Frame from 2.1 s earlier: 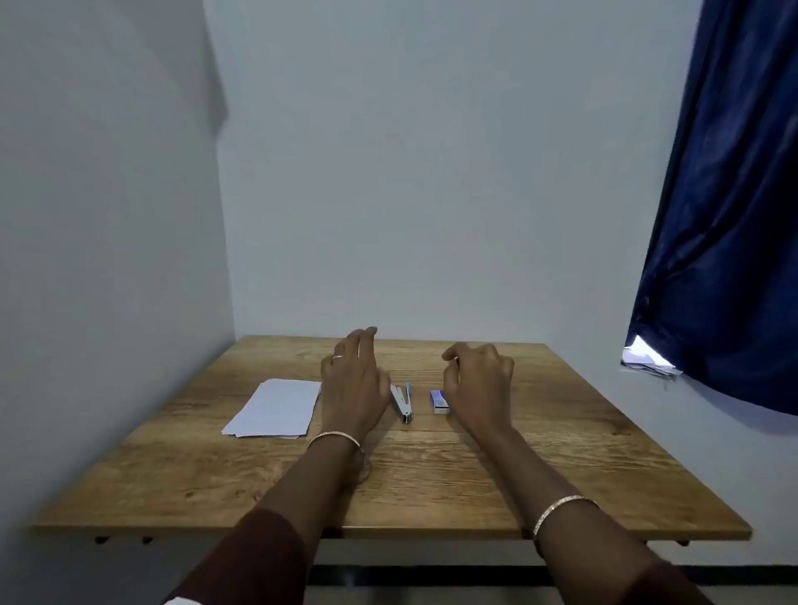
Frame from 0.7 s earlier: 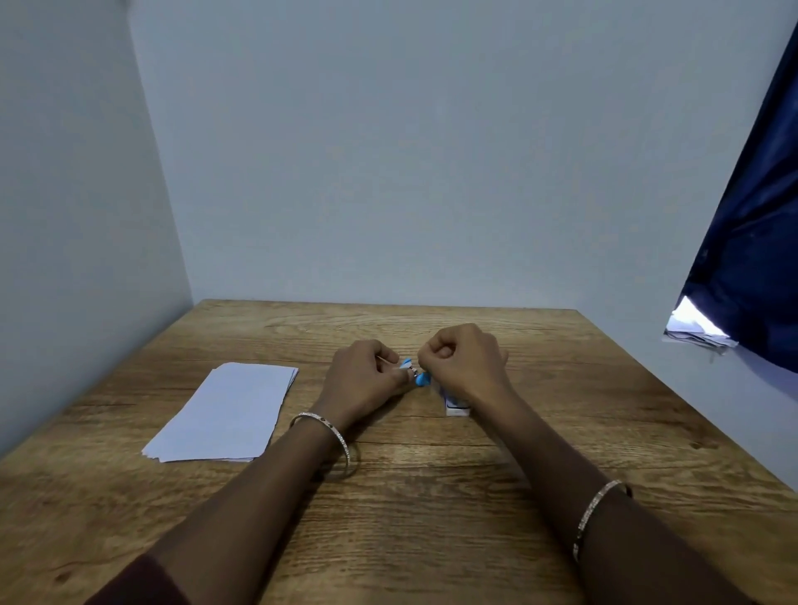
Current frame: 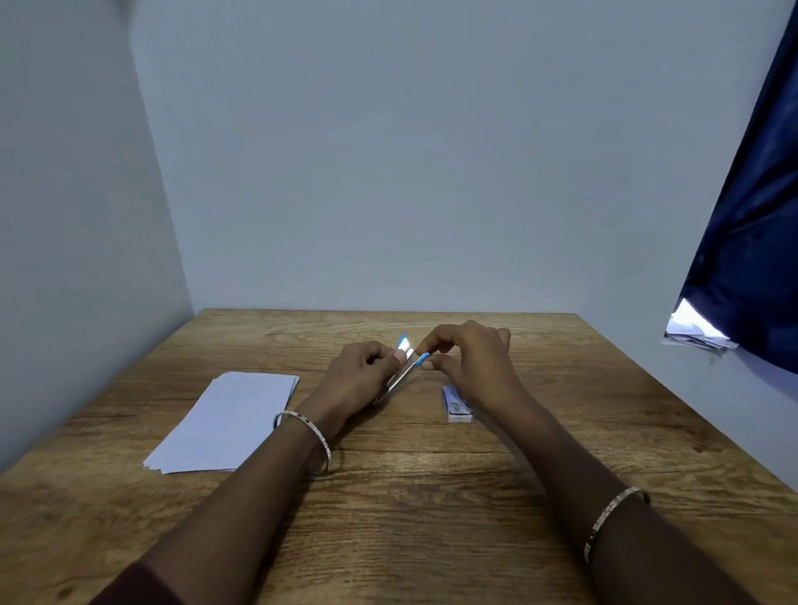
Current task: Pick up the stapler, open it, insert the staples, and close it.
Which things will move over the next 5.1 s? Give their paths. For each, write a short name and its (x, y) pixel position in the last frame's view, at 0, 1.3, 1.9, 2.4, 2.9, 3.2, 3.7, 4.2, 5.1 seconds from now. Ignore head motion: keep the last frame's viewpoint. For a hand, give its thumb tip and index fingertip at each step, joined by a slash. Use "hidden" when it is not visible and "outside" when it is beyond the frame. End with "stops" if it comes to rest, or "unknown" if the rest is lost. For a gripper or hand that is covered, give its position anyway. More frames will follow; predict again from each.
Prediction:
blue and silver stapler: (401, 369) (410, 364) (386, 376) (387, 367) (403, 347) (417, 355) (393, 389) (389, 391) (386, 392)
left hand: (404, 348)/(404, 369) (406, 350)/(405, 374) (380, 332)/(393, 353) (357, 325)/(373, 337) (343, 294)/(392, 323) (359, 297)/(422, 346) (399, 344)/(417, 369) (389, 335)/(411, 364) (389, 344)/(414, 354)
right hand: (420, 356)/(417, 351) (396, 385)/(420, 350) (391, 390)/(425, 364) (419, 367)/(438, 343) (439, 344)/(442, 335) (453, 331)/(459, 311) (409, 344)/(419, 326) (400, 352)/(400, 339) (388, 365)/(397, 354)

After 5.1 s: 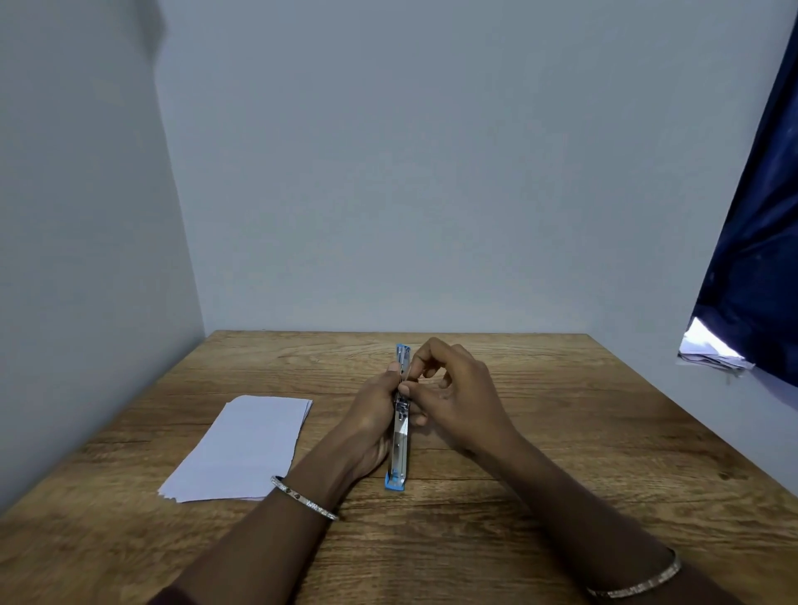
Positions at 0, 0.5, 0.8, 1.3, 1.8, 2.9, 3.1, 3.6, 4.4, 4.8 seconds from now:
blue and silver stapler: (400, 417) (395, 412) (403, 412) (411, 411) (408, 415) (391, 403) stops
small blue staple box: (474, 434) (474, 434) (474, 434) (474, 434) (474, 434) (474, 434) (474, 434) (474, 432) (445, 380) (436, 376)
left hand: (403, 367)/(428, 378) (394, 365)/(422, 377) (402, 360)/(433, 386) (415, 356)/(427, 384) (412, 361)/(427, 383) (383, 350)/(405, 372) (381, 350)/(406, 370) (410, 369)/(397, 377) (423, 383)/(425, 370) (422, 377)/(418, 366)
right hand: (403, 389)/(412, 378) (400, 366)/(408, 370) (409, 383)/(419, 372) (411, 394)/(425, 374) (409, 390)/(417, 378) (446, 389)/(448, 372) (442, 394)/(435, 387) (449, 374)/(444, 373) (438, 393)/(441, 373) (434, 394)/(436, 369)

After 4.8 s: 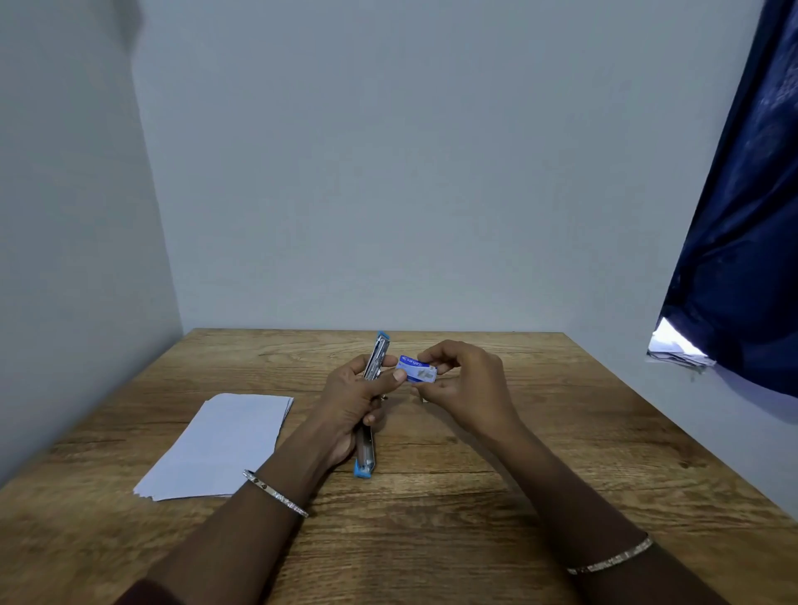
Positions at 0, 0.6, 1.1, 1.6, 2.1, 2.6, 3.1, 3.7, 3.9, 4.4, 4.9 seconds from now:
blue and silver stapler: (369, 404) (362, 407) (360, 408) (367, 408) (369, 411) (366, 410) (367, 411) (365, 411) (362, 411) (357, 411) (354, 411)
small blue staple box: (416, 371) (399, 364) (393, 365) (400, 370) (403, 374) (399, 376) (403, 387) (402, 385) (399, 382) (394, 376) (390, 368)
silver staple strip: hidden hidden hidden hidden hidden hidden hidden hidden (420, 390) (429, 362) (434, 376)
left hand: (404, 374)/(399, 363) (382, 363)/(383, 376) (375, 361)/(379, 372) (382, 361)/(384, 372) (383, 366)/(385, 374) (377, 368)/(378, 375) (380, 370)/(384, 378) (379, 370)/(381, 376) (379, 369)/(379, 379) (374, 366)/(376, 380) (371, 365)/(372, 374)
right hand: (415, 390)/(417, 365) (408, 385)/(416, 360) (415, 365)/(419, 364) (422, 385)/(422, 383) (431, 384)/(425, 388) (437, 383)/(414, 385) (438, 406)/(423, 402) (431, 399)/(422, 394) (426, 391)/(420, 385) (435, 363)/(429, 363) (439, 374)/(432, 376)

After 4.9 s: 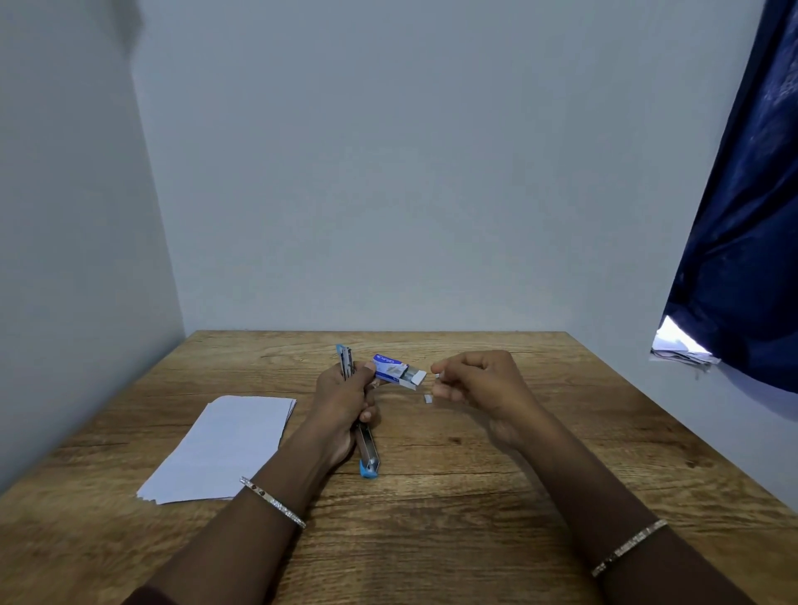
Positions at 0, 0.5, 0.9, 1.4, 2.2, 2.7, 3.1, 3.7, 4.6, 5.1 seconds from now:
blue and silver stapler: (357, 413) (369, 412) (372, 415) (376, 419) (392, 413) (419, 405) (426, 402) (426, 407) (420, 408) (420, 414)
small blue staple box: (393, 369) (409, 366) (416, 367) (439, 391) (448, 421) stops
silver staple strip: (436, 377) hidden hidden hidden hidden (410, 364) (409, 370) (406, 374) stops
left hand: (373, 366)/(374, 376) (391, 359)/(389, 360) (399, 364)/(402, 357) (382, 350)/(405, 368) (384, 358)/(402, 366) (397, 361)/(418, 357) (405, 367)/(414, 356) (407, 371)/(416, 362) (398, 371)/(411, 363) (401, 381)/(423, 367)
right hand: (441, 374)/(434, 376) (426, 374)/(432, 374) (426, 365)/(433, 367) (450, 392)/(454, 390) (414, 367)/(418, 357) (407, 376)/(407, 360) (412, 380)/(413, 368) (406, 380)/(410, 368) (413, 366)/(404, 382) (413, 373)/(396, 367)

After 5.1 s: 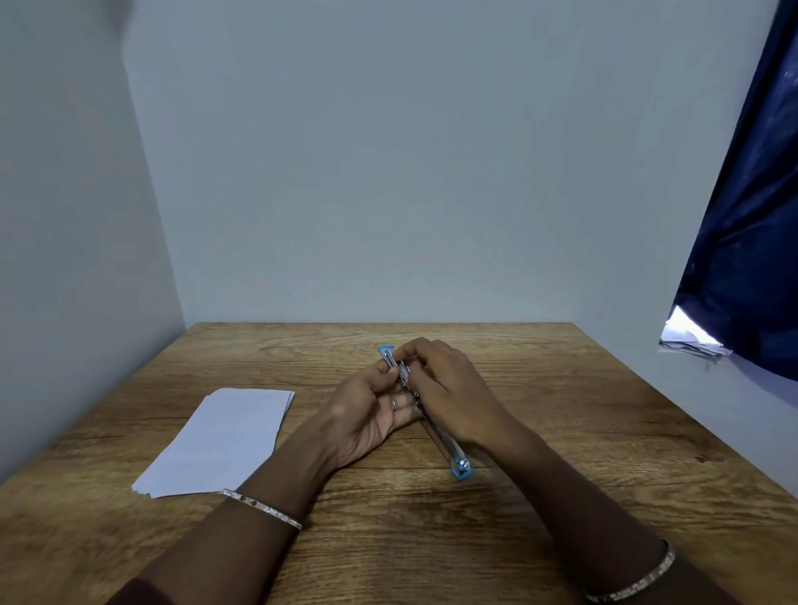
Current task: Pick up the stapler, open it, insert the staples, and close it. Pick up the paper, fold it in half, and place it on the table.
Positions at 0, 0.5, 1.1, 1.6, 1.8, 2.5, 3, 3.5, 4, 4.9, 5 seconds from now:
blue and silver stapler: (420, 407) (417, 401) (420, 403) (385, 378) (383, 363) (398, 356) (403, 352) (401, 373) (382, 414) (390, 427) (390, 427)
left hand: (401, 373)/(423, 359) (389, 370)/(414, 364) (395, 362)/(426, 360) (361, 350)/(379, 348) (374, 345)/(385, 336) (413, 343)/(415, 332) (402, 338)/(409, 331) (354, 340)/(364, 338) (347, 367)/(363, 362) (168, 440)/(179, 434) (183, 448)/(186, 430)
right hand: (413, 365)/(395, 359) (402, 374)/(402, 360) (404, 370)/(404, 365) (403, 396)/(385, 364) (390, 388)/(389, 370) (407, 366)/(392, 353) (403, 361)/(391, 350) (406, 374)/(409, 367) (375, 413)/(393, 420) (265, 423)/(262, 394) (258, 414)/(270, 371)

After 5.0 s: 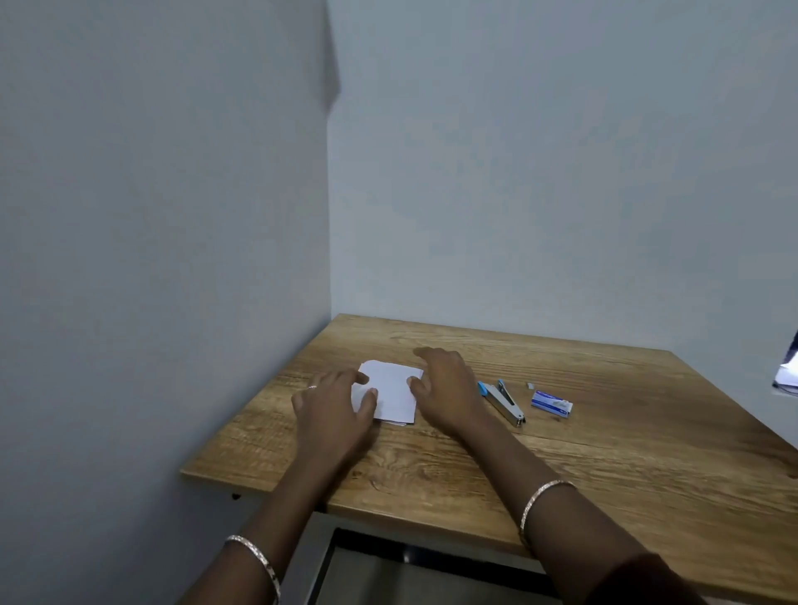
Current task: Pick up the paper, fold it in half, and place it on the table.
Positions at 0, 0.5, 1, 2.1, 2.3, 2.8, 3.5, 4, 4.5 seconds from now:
white paper sheet: (388, 392) (379, 392) (385, 383) (512, 452) (514, 464) (499, 455) (498, 455) (513, 416) (507, 368)
left hand: (370, 386)/(367, 378) (390, 401)/(368, 383) (390, 400)/(369, 382) (489, 450)/(482, 436) (488, 455)/(482, 449) (487, 454)/(454, 409) (484, 439)/(440, 424) (495, 410)/(450, 406) (503, 368)/(481, 347)
right hand: (410, 376)/(415, 349) (396, 378)/(399, 359) (403, 370)/(419, 348) (550, 475)/(550, 467) (544, 492)/(547, 487) (519, 448)/(527, 431) (522, 436)/(529, 422) (552, 411)/(549, 400) (531, 369)/(537, 363)

